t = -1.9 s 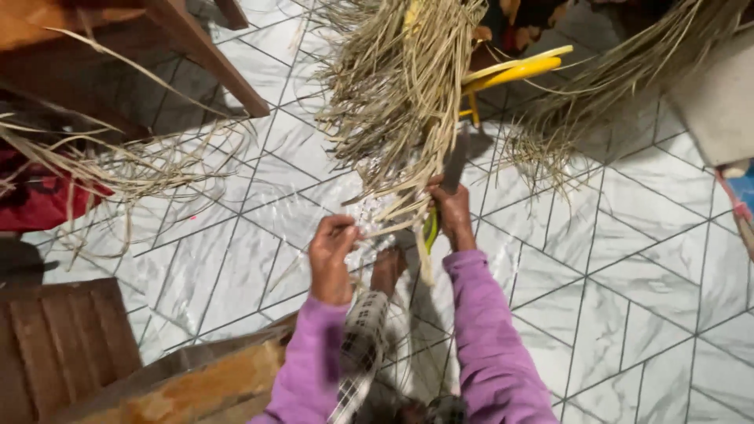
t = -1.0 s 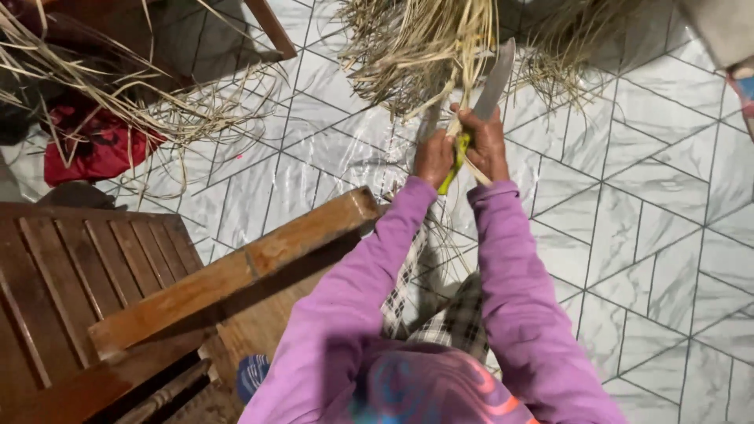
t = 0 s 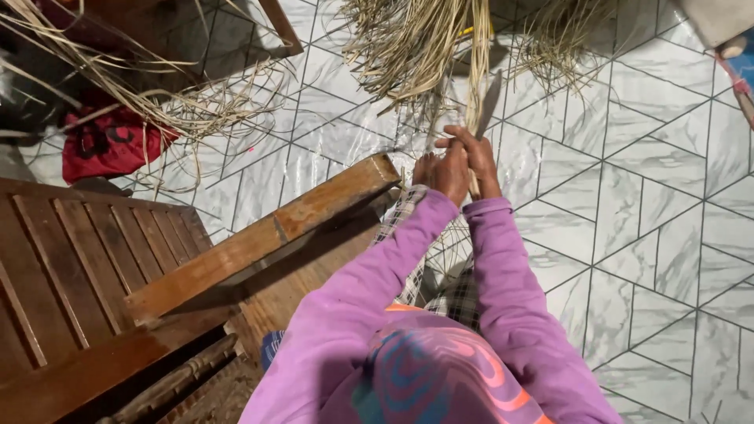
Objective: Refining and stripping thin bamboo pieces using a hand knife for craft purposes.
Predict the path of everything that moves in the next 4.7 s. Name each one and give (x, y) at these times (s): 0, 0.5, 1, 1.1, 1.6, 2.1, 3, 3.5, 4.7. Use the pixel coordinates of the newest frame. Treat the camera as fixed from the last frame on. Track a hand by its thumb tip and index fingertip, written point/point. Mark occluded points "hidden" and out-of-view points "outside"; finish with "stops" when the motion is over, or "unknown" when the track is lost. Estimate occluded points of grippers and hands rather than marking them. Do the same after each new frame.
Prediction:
knife with yellow-green handle: (478, 134) (507, 136) (550, 137) (550, 134) (570, 106) (614, 96) (552, 135) (517, 149) (492, 143)
small bunch of thin bamboo strips: (478, 71) (504, 78) (534, 65) (533, 60) (553, 26) (588, 20) (547, 55) (510, 75) (490, 97)
left hand: (470, 162)/(467, 151) (479, 176)/(481, 175) (458, 175)/(461, 180) (454, 168)/(456, 171) (474, 130)/(458, 122) (485, 113)/(479, 115) (498, 102)/(503, 105) (504, 153)/(515, 160) (429, 174)/(440, 167)
right hand: (461, 125)/(461, 123) (487, 124)/(488, 127) (524, 129)/(522, 125) (525, 127)/(521, 121) (543, 102)/(539, 98) (589, 105)/(582, 94) (535, 125)/(531, 127) (510, 137)/(500, 143) (468, 138)/(472, 139)

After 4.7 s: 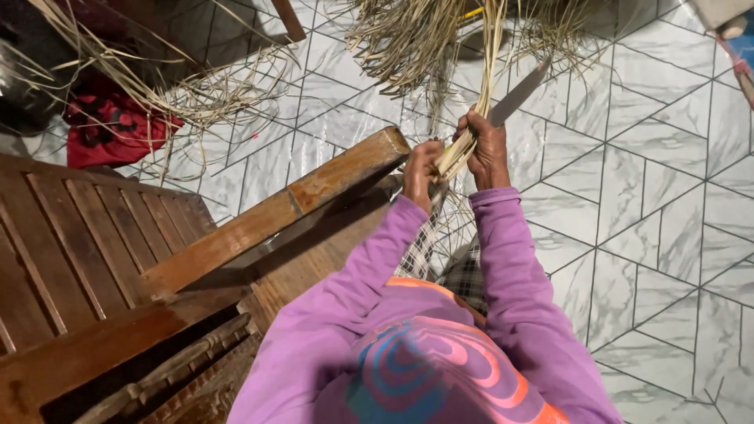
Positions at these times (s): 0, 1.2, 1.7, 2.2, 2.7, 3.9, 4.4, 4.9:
knife with yellow-green handle: (490, 119) (431, 220) (464, 164) (671, 203) hidden (598, 364) hidden hidden
small bunch of thin bamboo strips: (488, 71) (447, 64) (462, 95) (547, 193) (520, 216) (518, 296) (509, 334) (498, 320)
left hand: (427, 152)/(438, 145) (445, 115)/(445, 133) (443, 216)/(438, 210) (344, 188)/(351, 185) (454, 190)/(426, 210) (408, 206)/(425, 214) (397, 210)/(410, 212) (376, 211)/(385, 210)
right hand: (466, 114)/(469, 115) (413, 221)/(419, 215) (432, 158)/(434, 154) (683, 180)/(685, 181) (687, 378)/(669, 364) (574, 364)/(579, 345) unknown

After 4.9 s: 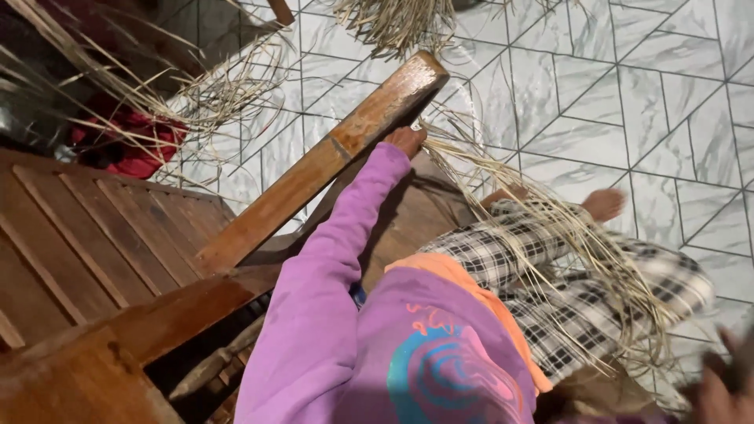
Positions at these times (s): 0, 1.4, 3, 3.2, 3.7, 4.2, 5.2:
knife with yellow-green handle: hidden (500, 163) (598, 268) (587, 271) (604, 290) (631, 319) (601, 334)
small bunch of thin bamboo strips: (565, 221) (579, 182) (584, 168) (541, 197) (491, 229) (475, 218) (498, 232)
left hand: (414, 144)/(423, 142) (454, 168)/(452, 159) (483, 189)/(480, 191) (465, 185)/(460, 185) (458, 204)/(453, 197) (407, 140)/(414, 140) (495, 189)/(501, 218)
right hand: (678, 352)/(729, 298) (489, 182)/(496, 160) (636, 90)/(655, 76) (690, 91)/(738, 45) (555, 281)/(600, 286) (624, 297)/(607, 301) (552, 286)/(554, 294)

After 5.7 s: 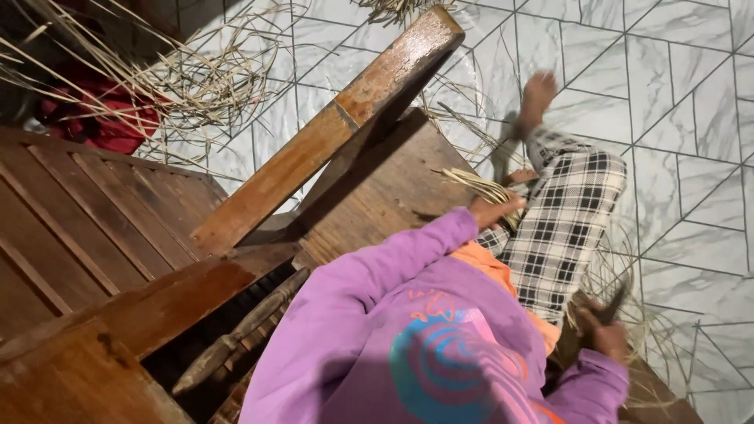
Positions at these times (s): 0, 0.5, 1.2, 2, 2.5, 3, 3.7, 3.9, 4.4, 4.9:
knife with yellow-green handle: (603, 318) (644, 253) (569, 225) (563, 219) (523, 184) (520, 175) (508, 157) (505, 159) stops
single thin bamboo strip: hidden hidden (493, 194) (497, 187) (499, 182) (499, 169) (484, 161) (481, 160) (481, 169) (486, 167)
left hand: (525, 201)/(495, 205) (457, 139)/(452, 143) (474, 194)/(470, 189) (469, 174)/(471, 175) (485, 164)/(483, 169) (491, 160)/(487, 163) (477, 161)/(478, 160) (475, 157)/(475, 160) (480, 170)/(478, 173) (481, 161)/(483, 167)
right hand: (581, 310)/(588, 299) (628, 238)/(613, 232) (549, 222)/(541, 208) (540, 214)/(535, 207) (510, 189)/(507, 184) (506, 180)/(505, 179) (489, 165)/(493, 171) (482, 163)/(491, 173) (480, 165)/(491, 172) (483, 168)/(489, 179)

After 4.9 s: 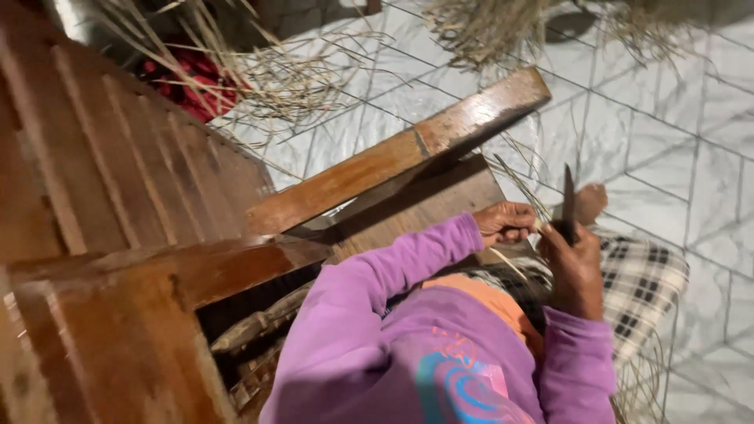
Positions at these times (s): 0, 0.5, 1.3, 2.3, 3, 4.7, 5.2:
knife with yellow-green handle: (567, 228) (569, 242) (565, 236) (575, 247) (551, 203) hidden hidden
single thin bamboo strip: (541, 226) (535, 233) (542, 232) (477, 77) (544, 143) (606, 83) (515, 152)
left hand: (536, 220)/(535, 226) (530, 229)/(535, 231) (542, 232)/(541, 232) outside/(331, 9) (530, 177)/(531, 198) (445, 86)/(447, 108) (481, 53)/(499, 65)
right hand: (540, 226)/(543, 238) (546, 242)/(546, 248) (538, 233)/(542, 243) (553, 246)/(558, 258) (529, 202)/(535, 203) unknown

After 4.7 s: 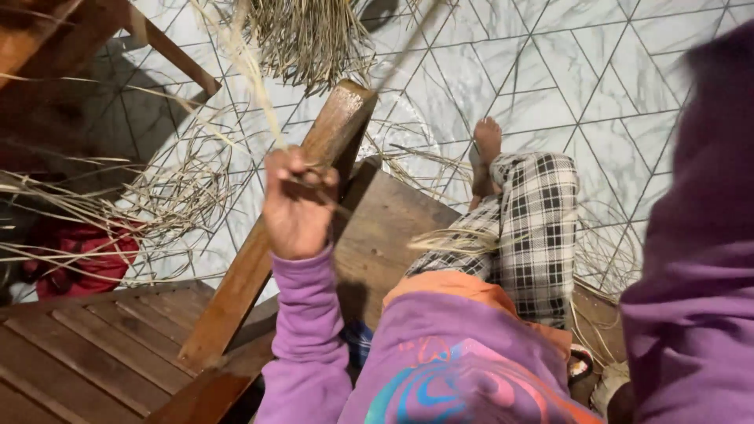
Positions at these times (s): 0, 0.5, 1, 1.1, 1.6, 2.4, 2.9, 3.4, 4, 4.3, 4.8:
knife with yellow-green handle: hidden hidden hidden (533, 151) (511, 122) (615, 154) (443, 172) (440, 175) (444, 176) (447, 170) (455, 155)
single thin bamboo strip: (383, 82) (354, 176) (414, 82) (421, 100) (478, 140) (470, 156) (428, 164) (426, 164) (425, 170) (432, 179) (435, 182)
left hand: (261, 161)/(275, 176) (267, 122)/(290, 119) (406, 127)/(408, 136) (422, 141)/(432, 154) (449, 180)/(450, 179) (409, 156)/(405, 175) (433, 185)/(431, 183) (435, 183)/(431, 185) (431, 180)/(424, 192) (432, 184)/(424, 197) (427, 195)/(416, 211)

